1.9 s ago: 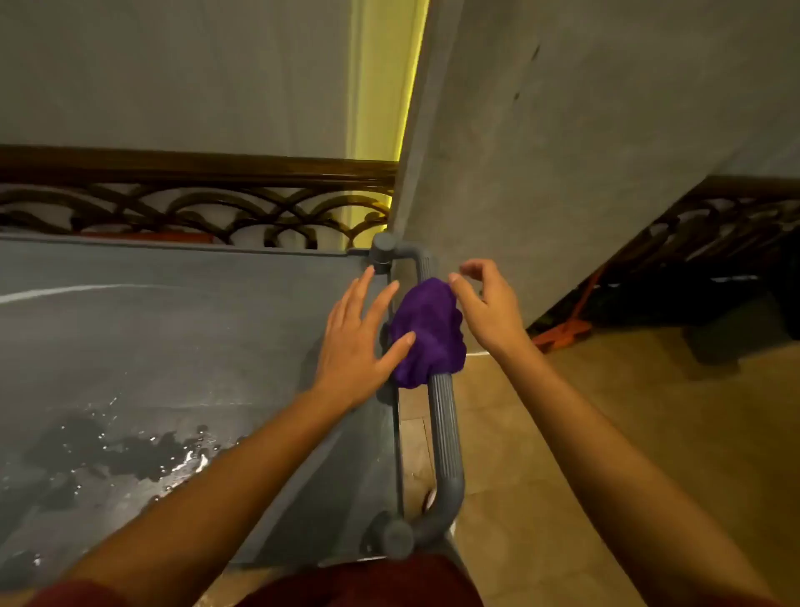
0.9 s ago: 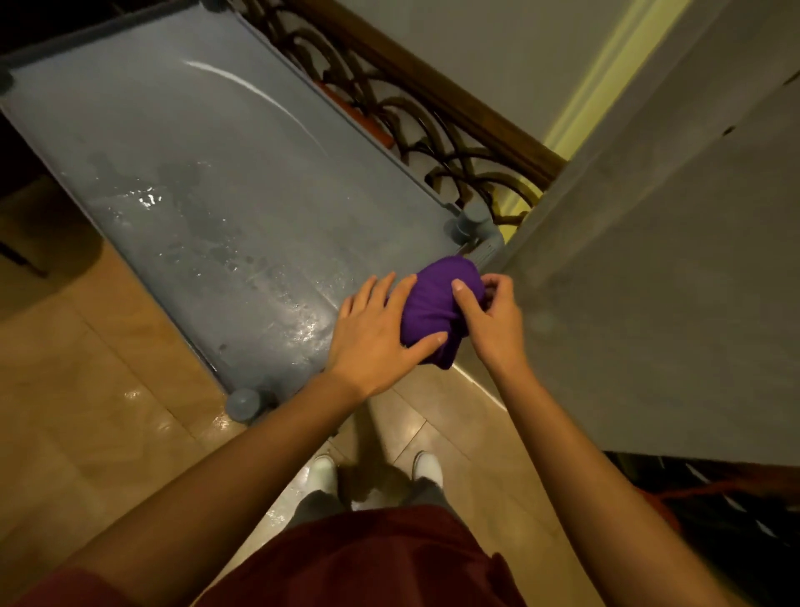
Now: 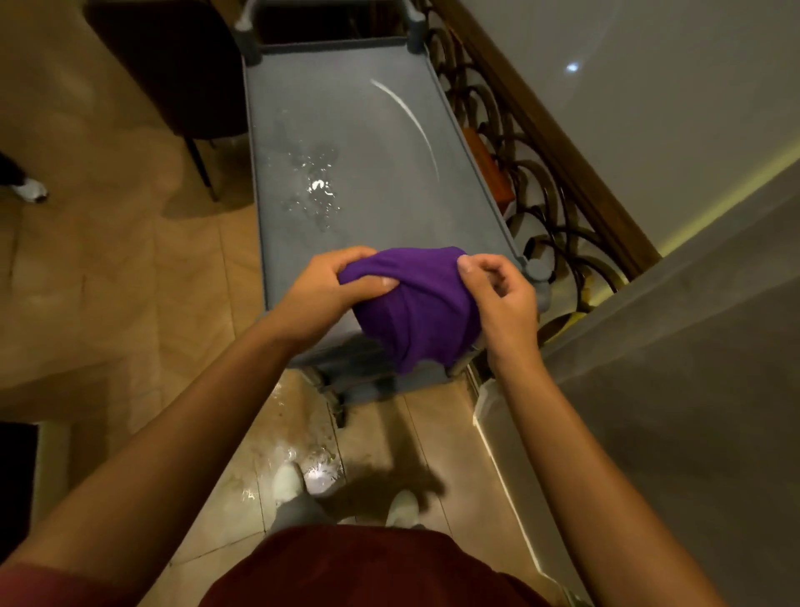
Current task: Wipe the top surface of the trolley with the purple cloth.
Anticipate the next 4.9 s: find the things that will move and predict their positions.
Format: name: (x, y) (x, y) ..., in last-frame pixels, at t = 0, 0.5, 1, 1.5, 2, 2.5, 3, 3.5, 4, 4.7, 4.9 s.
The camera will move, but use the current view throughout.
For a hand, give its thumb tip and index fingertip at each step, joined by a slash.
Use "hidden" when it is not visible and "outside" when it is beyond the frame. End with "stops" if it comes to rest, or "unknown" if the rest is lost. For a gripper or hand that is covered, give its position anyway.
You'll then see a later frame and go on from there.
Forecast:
purple cloth: (419, 304) (272, 248) (221, 186) (280, 121) (264, 87) (276, 49) (345, 89) (369, 126) (416, 152) (448, 196) (435, 223)
left hand: (391, 281)/(399, 264) (214, 214)/(245, 215) (202, 132)/(227, 144) (271, 84)/(299, 103) (275, 45)/(303, 71) (318, 39)/(329, 59) (373, 62)/(377, 88) (372, 107)/(378, 125) (357, 124)/(385, 125) (360, 140)/(389, 129) (358, 150)/(389, 136)
right hand: (463, 260)/(462, 261) (284, 236)/(302, 212) (235, 155)/(281, 153) (304, 93)/(310, 113) (291, 76)/(310, 86) (292, 51)/(326, 89) (376, 96)/(375, 101) (382, 130)/(398, 139) (397, 172)/(437, 166) (430, 223)/(459, 216) (414, 253)/(445, 244)

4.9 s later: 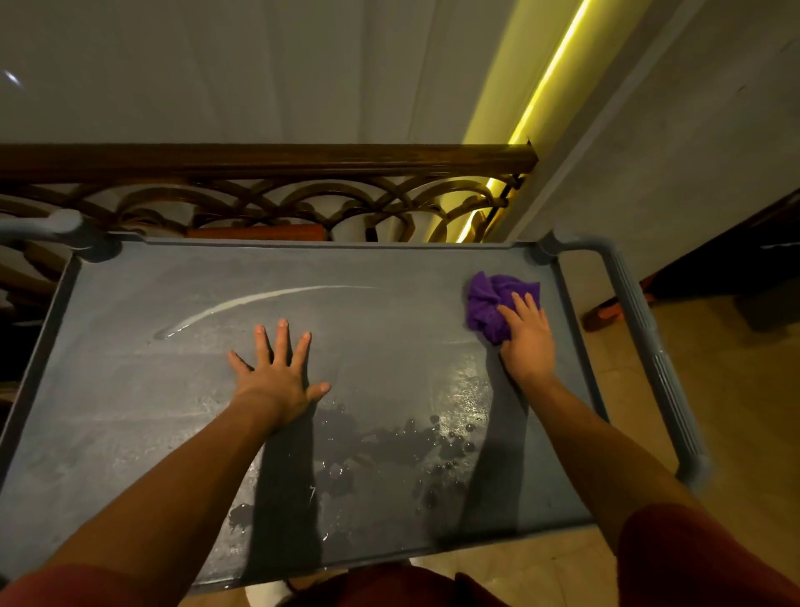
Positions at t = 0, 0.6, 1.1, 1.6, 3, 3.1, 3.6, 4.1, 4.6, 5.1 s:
purple cloth: (498, 305) (520, 255) (520, 291) (517, 438) (401, 419) (395, 393) (384, 337) (379, 395) (363, 484) (368, 333)
left hand: (329, 379)/(304, 330) (348, 386)/(307, 329) (355, 382)/(303, 329) (349, 385)/(307, 335) (244, 441)/(227, 386) (245, 440)/(228, 387) (246, 436)/(226, 383) (247, 433)/(226, 379) (251, 438)/(228, 382) (259, 433)/(234, 376)
right hand: (506, 338)/(504, 303) (525, 281)/(523, 248) (543, 327)/(535, 293) (506, 487)/(516, 456) (408, 427)/(418, 411) (406, 378)/(415, 366) (368, 340)/(390, 297) (380, 427)/(378, 398) (365, 530)/(363, 482) (368, 355)/(374, 327)

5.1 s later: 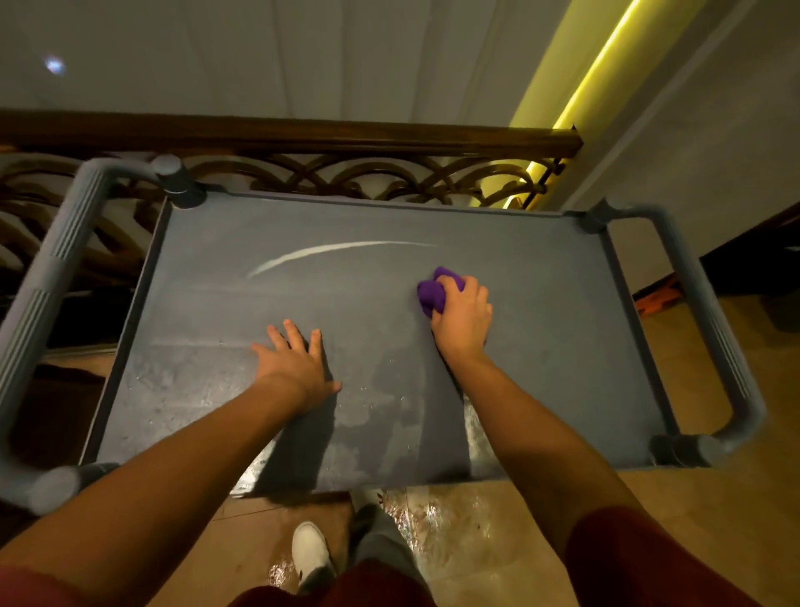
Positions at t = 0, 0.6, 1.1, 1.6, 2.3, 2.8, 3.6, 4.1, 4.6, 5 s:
purple cloth: (438, 292) (353, 219) (351, 222) (234, 271) (200, 294) (183, 282) (256, 420) (294, 434) (391, 439) (404, 274)
left hand: (340, 377)/(315, 326) (327, 368)/(299, 308) (275, 389)/(221, 324) (270, 388)/(214, 327) (243, 430)/(154, 370) (243, 494)/(189, 446) (244, 523)/(201, 470) (261, 494)/(208, 433) (272, 485)/(214, 429) (267, 389)/(243, 347)
right hand: (437, 312)/(443, 286) (342, 238)/(353, 214) (349, 242)/(358, 210) (225, 294)/(218, 266) (200, 327)/(179, 303) (187, 305)/(176, 275) (284, 444)/(242, 435) (281, 465)/(284, 418) (398, 451)/(388, 414) (408, 277)/(414, 253)

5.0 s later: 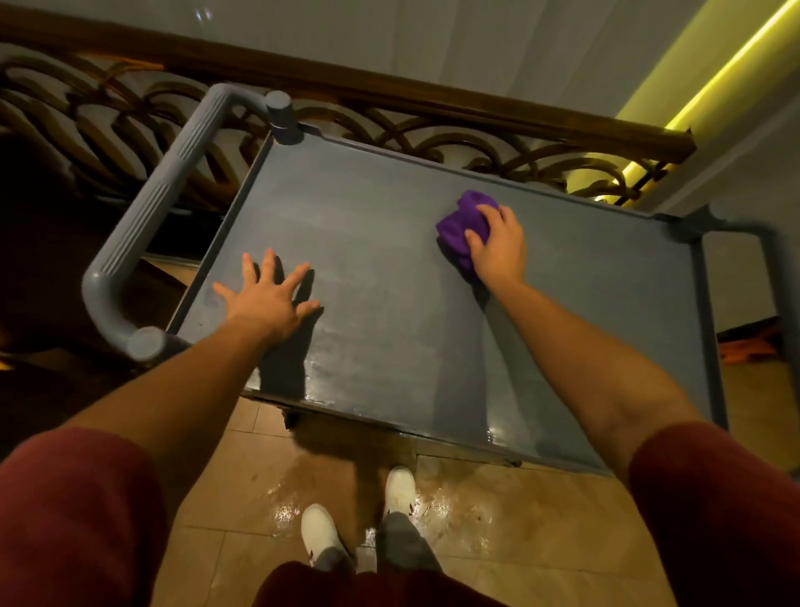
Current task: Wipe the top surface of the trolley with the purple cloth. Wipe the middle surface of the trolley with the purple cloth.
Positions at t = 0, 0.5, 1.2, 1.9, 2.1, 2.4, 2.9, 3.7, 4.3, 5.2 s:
purple cloth: (466, 230) (439, 286) (410, 320) (322, 375) (349, 394) (448, 423) (584, 334) (652, 443) (556, 463) (480, 580)
left hand: (318, 301)/(307, 261) (369, 298)/(348, 257) (302, 293)/(284, 260) (282, 358)/(246, 309) (282, 362)/(247, 314) (283, 374)/(247, 324) (406, 371)/(390, 313) (460, 388)/(427, 320) (439, 362)/(422, 318) (484, 575)/(486, 542)
right hand: (470, 234)/(481, 213) (446, 315)/(436, 285) (419, 329)/(417, 297) (332, 388)/(313, 380) (370, 409)/(347, 405) (473, 442)/(448, 437) (596, 349)/(594, 320) (651, 472)/(656, 443) (558, 484)/(565, 446) (516, 587)/(526, 559)

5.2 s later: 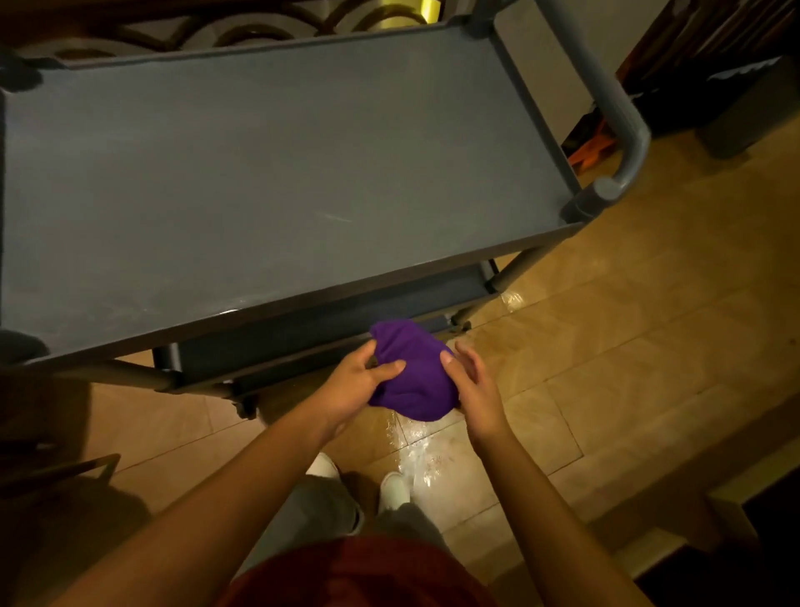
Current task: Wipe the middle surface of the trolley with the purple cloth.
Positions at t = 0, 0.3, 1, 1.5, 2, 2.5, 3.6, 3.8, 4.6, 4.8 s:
purple cloth: (412, 370) (408, 340) (381, 313) (345, 289) (374, 249) (396, 195) (366, 226) (392, 230) (331, 240) (286, 249)
left hand: (408, 359)/(402, 337) (400, 339)/(401, 321) (379, 304)/(381, 294) (344, 267)/(340, 271) (263, 301)/(233, 273) (267, 304)/(220, 271) (278, 331)/(223, 302) (273, 340)/(222, 319) (250, 345)/(205, 327) (247, 340)/(205, 324)
right hand: (441, 356)/(450, 342) (423, 331)/(421, 323) (382, 303)/(397, 279) (343, 302)/(347, 268) (369, 250)/(380, 233) (398, 197)/(411, 187) (370, 230)/(378, 218) (398, 236)/(408, 221) (333, 245)/(342, 232) (284, 261)/(292, 237)

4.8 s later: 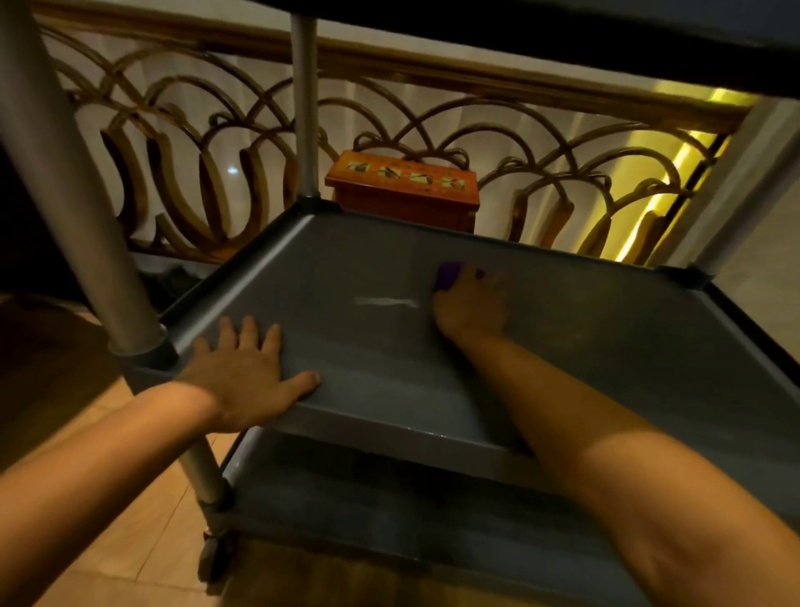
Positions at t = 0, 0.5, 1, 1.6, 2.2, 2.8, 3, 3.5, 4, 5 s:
purple cloth: (452, 279) (394, 270) (314, 306) (276, 292) (418, 403) (432, 378) (616, 402) (554, 378) (764, 439) (706, 363)
left hand: (318, 372)/(276, 319) (287, 371)/(246, 315) (291, 375)/(245, 318) (291, 393)/(226, 310) (282, 367)/(231, 321) (409, 337)/(371, 317) (404, 357)/(367, 325) (469, 368)/(433, 346) (489, 377)/(462, 364) (518, 393)/(488, 358)
right hand: (443, 292)/(468, 269) (390, 274)/(415, 263) (318, 315)/(308, 294) (274, 293)/(259, 278) (449, 413)/(417, 401) (451, 405)/(448, 348) (623, 425)/(634, 378) (571, 395)/(583, 352) (755, 379)/(798, 399) (715, 389)/(724, 362)

